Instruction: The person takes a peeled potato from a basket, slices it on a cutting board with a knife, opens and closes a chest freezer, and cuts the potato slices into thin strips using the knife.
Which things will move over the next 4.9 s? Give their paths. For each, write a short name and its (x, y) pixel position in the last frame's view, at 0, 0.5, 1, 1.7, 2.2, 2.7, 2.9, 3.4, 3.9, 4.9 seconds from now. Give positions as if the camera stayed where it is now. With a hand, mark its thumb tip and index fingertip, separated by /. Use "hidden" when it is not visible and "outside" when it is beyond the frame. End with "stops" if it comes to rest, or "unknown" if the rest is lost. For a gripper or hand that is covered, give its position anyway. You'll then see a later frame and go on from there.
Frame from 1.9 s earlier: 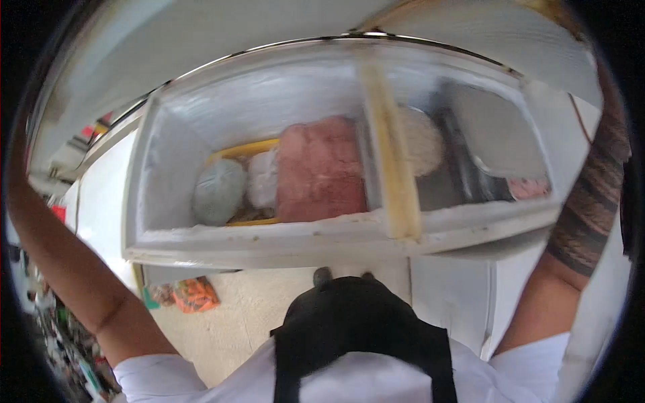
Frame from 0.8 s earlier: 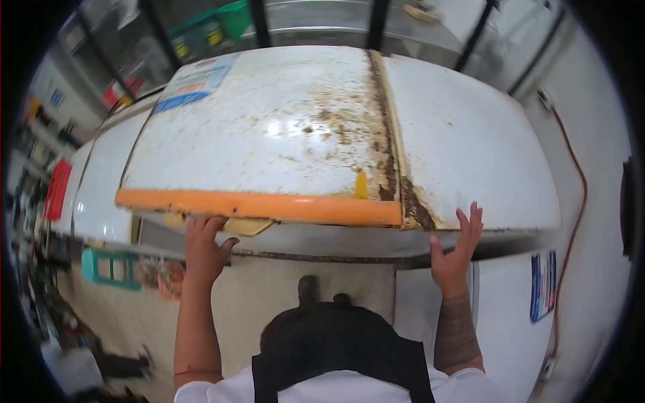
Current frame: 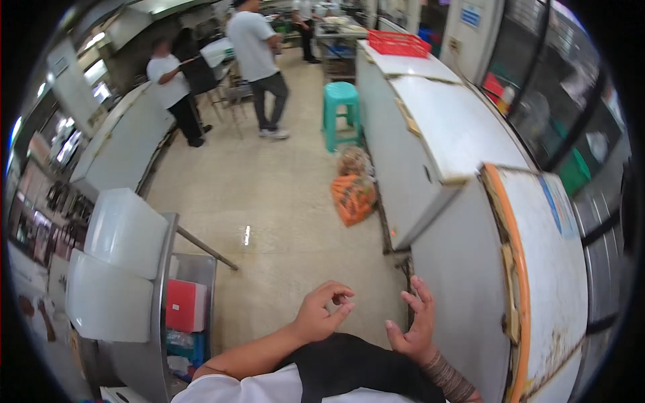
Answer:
left hand: (350, 306)/(351, 294) (271, 196)/(272, 191) (267, 122)/(268, 120) (262, 70)/(262, 72) (285, 46)/(286, 47) (295, 34)/(296, 36) (301, 31)/(302, 33) (336, 26)/(336, 27) (363, 22)/(363, 24) (377, 22)/(377, 23)
right hand: (388, 323)/(404, 294) (308, 193)/(309, 176) (304, 113)/(304, 110) (289, 67)/(289, 66) (305, 49)/(306, 49) (303, 29)/(303, 29) (313, 28)/(314, 29) (348, 24)/(349, 24) (366, 21)/(367, 21) (384, 23)/(385, 23)

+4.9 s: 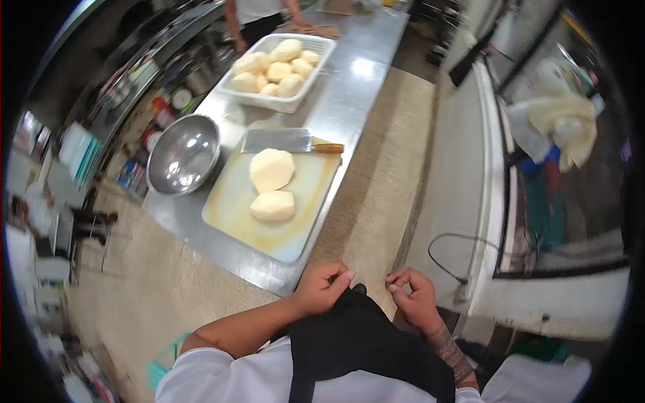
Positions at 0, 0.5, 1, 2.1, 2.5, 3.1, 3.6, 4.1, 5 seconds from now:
cleaver with wooden handle: (284, 142) (284, 142) (276, 139) (293, 122) (278, 149) (267, 168) (259, 169) (248, 169) (271, 171)
peeled potato: (272, 207) (272, 207) (271, 202) (270, 204) (270, 204) (270, 185) (272, 183) (270, 178) (270, 171)
stack of potato slices: (271, 169) (271, 169) (271, 169) (263, 150) (266, 155) stops
left hand: (349, 274)/(344, 282) (288, 214)/(287, 219) (284, 194)/(271, 189) (270, 145)/(248, 151) (277, 211)/(248, 208) (284, 188)/(256, 187) (283, 188)/(258, 179) (282, 187)/(257, 183) (252, 166)/(251, 166)
right hand: (393, 287)/(397, 289) (351, 203)/(333, 183) (321, 149)/(308, 142) (330, 122)/(327, 125) (322, 139)/(318, 145) (306, 159)/(301, 158) (296, 161)/(293, 160) (289, 160)/(290, 159) (296, 171)/(300, 167)

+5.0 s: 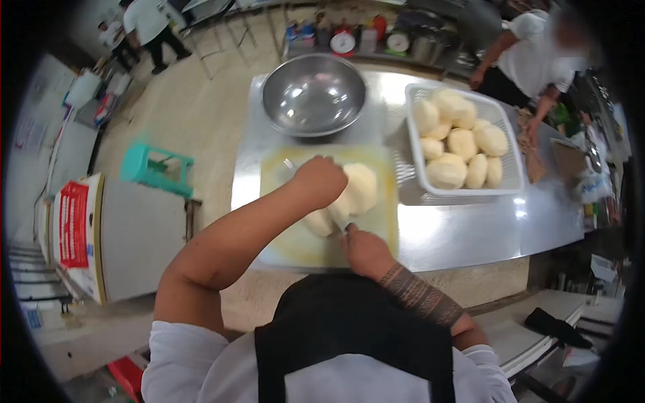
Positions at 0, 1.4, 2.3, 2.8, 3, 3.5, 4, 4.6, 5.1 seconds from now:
cleaver with wooden handle: (333, 210) (329, 211) (332, 211) (340, 222) (341, 221) (325, 199) stops
left hand: (327, 188)/(328, 185) (342, 171)/(348, 174) (318, 196)/(317, 185) (346, 213)/(329, 204) (346, 216)/(330, 206) (320, 226)/(311, 205) stops

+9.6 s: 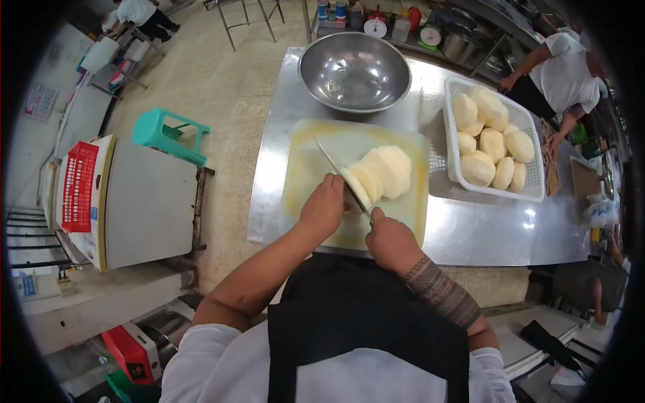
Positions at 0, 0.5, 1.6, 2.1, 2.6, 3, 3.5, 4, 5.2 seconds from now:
cleaver with wooden handle: (344, 178) (341, 179) (339, 188) (338, 191) (335, 191) (337, 193) (353, 182) (344, 188) (427, 214)
left hand: (342, 205)/(338, 186) (342, 205)/(335, 186) (336, 204)/(332, 189) (330, 204)/(330, 192) (330, 202)/(329, 197) (332, 203)/(330, 201) (330, 205)/(321, 194) (342, 206)/(337, 194) (416, 182)/(422, 155)
right hand: (375, 234)/(377, 225) (373, 237)/(377, 228) (368, 243)/(372, 234) (367, 243)/(371, 236) (367, 244)/(371, 236) (367, 246)/(373, 238) (383, 250)/(389, 243) (375, 244)/(382, 238) (406, 263)/(414, 262)

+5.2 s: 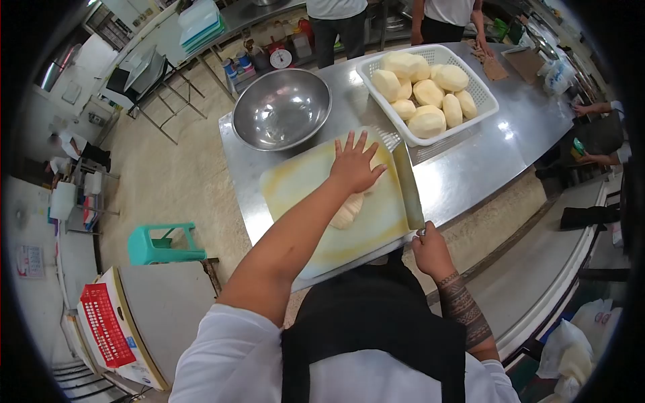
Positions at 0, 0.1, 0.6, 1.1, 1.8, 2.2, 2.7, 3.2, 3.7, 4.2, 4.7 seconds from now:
cleaver with wooden handle: (408, 187) (409, 187) (408, 187) (376, 175) (391, 166) (396, 175) (391, 174) (381, 164) (375, 165) (365, 165) (358, 164)
peeled potato: (347, 210) (347, 210) (337, 230) (328, 225) (336, 208) (319, 219) stops
stack of potato slices: (365, 178) (368, 177) (355, 196) (350, 191) (356, 185) (357, 191) (352, 191) (358, 194) (356, 189) (354, 195) (357, 199)
left hand: (382, 168)/(373, 143) (382, 169)/(373, 150) (372, 192)/(366, 168) (313, 203)/(290, 179) (357, 208)/(329, 189) (379, 186)/(361, 165) (379, 190)/(363, 165) (352, 177)/(351, 169) (352, 175)/(348, 169) (355, 180)/(347, 173) (353, 181)/(346, 175)
right hand: (416, 238)/(423, 233) (416, 237)/(423, 233) (416, 238)/(423, 233) (417, 216)/(414, 200) (423, 200)/(424, 196) (429, 210)/(425, 204) (419, 212)/(417, 204) (415, 195)/(411, 187) (416, 189)/(412, 183) (401, 188)/(403, 187) (396, 194)/(398, 192)

